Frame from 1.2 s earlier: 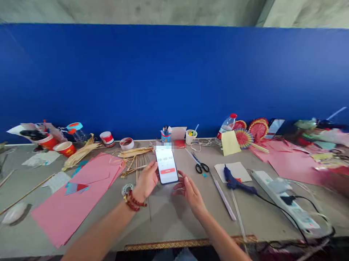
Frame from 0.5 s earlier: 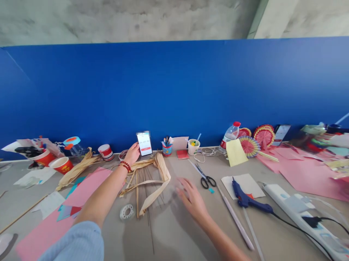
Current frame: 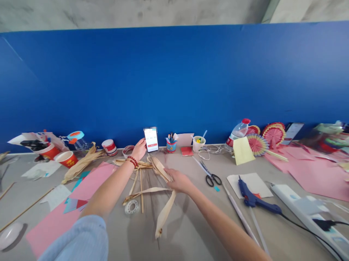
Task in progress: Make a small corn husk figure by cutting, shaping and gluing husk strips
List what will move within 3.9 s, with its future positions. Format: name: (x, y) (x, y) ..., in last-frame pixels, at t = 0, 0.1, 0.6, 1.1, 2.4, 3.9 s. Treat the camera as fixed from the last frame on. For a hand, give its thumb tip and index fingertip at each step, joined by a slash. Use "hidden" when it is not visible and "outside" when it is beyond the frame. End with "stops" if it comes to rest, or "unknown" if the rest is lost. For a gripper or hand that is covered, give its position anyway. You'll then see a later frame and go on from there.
large corn husk with two trailing leaves: (162, 171) (162, 174) (163, 173) (167, 171) (166, 177) (178, 180)
left hand: (148, 139)/(148, 138) (150, 140)/(151, 139) (152, 141)/(153, 139) (147, 140)/(149, 140) (176, 212)/(183, 202) (138, 172)/(140, 165)
right hand: (170, 184)/(164, 170) (171, 187)/(163, 173) (168, 188)/(165, 172) (171, 186)/(168, 170) (176, 192)/(171, 179) (191, 194)/(184, 183)

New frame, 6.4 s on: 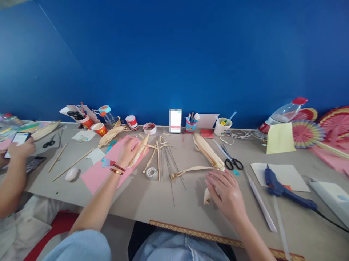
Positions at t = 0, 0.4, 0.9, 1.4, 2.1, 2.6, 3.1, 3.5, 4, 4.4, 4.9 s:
large corn husk with two trailing leaves: (209, 153) (209, 153) (209, 153) (209, 153) (209, 153) (209, 153) (209, 153) (209, 153) (209, 153) (204, 156) (213, 165)
small folded corn husk: (140, 149) (140, 149) (147, 147) (130, 140) (142, 144) stops
left hand: (139, 144)/(140, 142) (137, 161)/(138, 155) (139, 157)/(141, 149) (126, 147)/(126, 143) (135, 150)/(139, 147) (168, 180)/(173, 174) (173, 180)/(177, 177) (174, 184)/(175, 183) (174, 182)/(176, 182) (178, 189)/(181, 189) (137, 155)/(134, 147)
right hand: (208, 182)/(204, 178) (206, 183)/(202, 179) (209, 184)/(205, 180) (207, 184)/(203, 180) (211, 186)/(206, 182) (206, 185)/(202, 180) (203, 185)/(200, 178) (189, 184)/(185, 174) (200, 179)/(194, 172) (224, 165)/(223, 157) (220, 184)/(217, 177)

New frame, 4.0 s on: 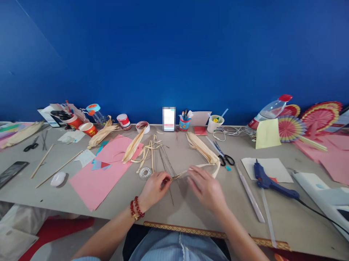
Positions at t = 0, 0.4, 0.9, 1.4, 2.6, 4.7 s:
large corn husk with two trailing leaves: (203, 149) (198, 154) (207, 163) (195, 167) (116, 149) (134, 150)
small folded corn husk: (134, 146) (134, 146) (134, 144) (133, 139) (95, 133) (131, 146)
small clear tape roll: (145, 173) (145, 173) (145, 173) (145, 173) (145, 175) (192, 174)
curled narrow husk strip: hidden hidden hidden hidden (163, 186) (182, 197)
left hand: (168, 181)/(170, 181) (173, 188)/(176, 188) (130, 156)/(127, 148) (131, 158)/(130, 149) (118, 154)/(119, 150) (133, 160)/(125, 150)
right hand: (194, 177)/(188, 171) (218, 161)/(216, 154) (214, 181)/(211, 174) (202, 182)/(196, 176) (144, 170)/(143, 158) (163, 139)/(160, 135)

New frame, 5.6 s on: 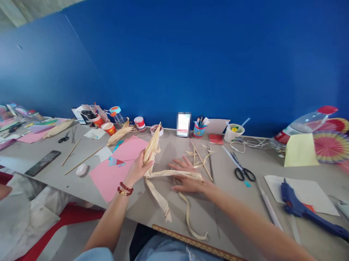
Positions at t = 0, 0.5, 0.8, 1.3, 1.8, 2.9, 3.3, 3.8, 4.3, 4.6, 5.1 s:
large corn husk with two trailing leaves: (152, 152) (151, 154) (149, 155) (148, 152) (150, 149) (147, 146) (148, 146) (146, 150) (147, 149) (144, 154) (169, 156)
small folded corn husk: (149, 147) (149, 151) (148, 149) hidden hidden hidden hidden (142, 148) stops
left hand: (152, 161)/(148, 150) (150, 161)/(143, 150) (153, 170)/(145, 154) (149, 162)/(150, 150) (154, 161)/(158, 155) (156, 156)/(152, 145) (152, 160)/(151, 149) (140, 164)/(138, 160) (147, 162)/(143, 159) (144, 168)/(141, 165) (170, 183)/(166, 169)
right hand: (175, 187)/(169, 173) (195, 175)/(188, 165) (202, 191)/(195, 182) (192, 197)/(184, 191) (198, 196)/(190, 188) (215, 177)/(210, 173) (212, 179)/(208, 175) (195, 190)/(190, 185) (197, 190)/(191, 186) (196, 191)/(190, 187) (176, 173)/(174, 165)

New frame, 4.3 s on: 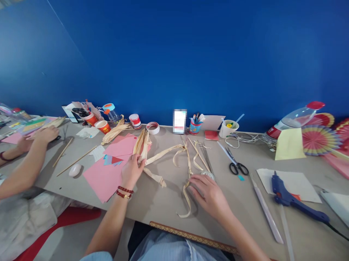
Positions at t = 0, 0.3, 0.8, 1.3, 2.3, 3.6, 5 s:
large corn husk with two trailing leaves: (143, 147) (141, 152) (166, 154) (171, 162) (170, 164) (151, 156) (142, 149)
thin thread-like husk sliver: hidden hidden hidden hidden (178, 176) (178, 200) (201, 176)
left hand: (143, 160)/(140, 157) (141, 166)/(137, 163) (167, 181)/(163, 167) (169, 173)/(172, 169) (169, 175)/(170, 172) (156, 164)/(153, 165) (192, 180)/(189, 186)
right hand: (194, 186)/(188, 182) (193, 187)/(187, 183) (173, 171)/(170, 162) (178, 172)/(179, 165) (186, 170)/(187, 175) (184, 198)/(183, 207) (214, 173)/(211, 174)

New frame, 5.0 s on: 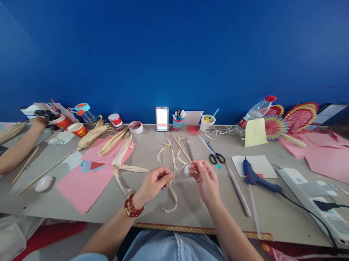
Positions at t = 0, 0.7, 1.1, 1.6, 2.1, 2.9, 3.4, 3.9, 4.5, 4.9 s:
thin thread-like husk sliver: (182, 169) (176, 173) (175, 175) (175, 176) (177, 174) (175, 168) (177, 164) (171, 163) stops
left hand: (174, 175)/(172, 180) (172, 174)/(172, 182) (173, 175)/(174, 182) (172, 175)/(169, 185) (174, 176)/(172, 180) (170, 168)/(167, 171) (167, 166)/(167, 170) (167, 165)/(166, 169) (168, 165)/(171, 162) (166, 164)/(171, 165)
right hand: (193, 165)/(190, 166) (182, 168)/(185, 174) (177, 173)/(177, 174) (178, 172)/(182, 177) (180, 169)/(183, 175) (182, 161)/(186, 167) (187, 156)/(191, 166) (187, 163)/(184, 156) (178, 165)/(177, 169) (178, 165)/(178, 169)

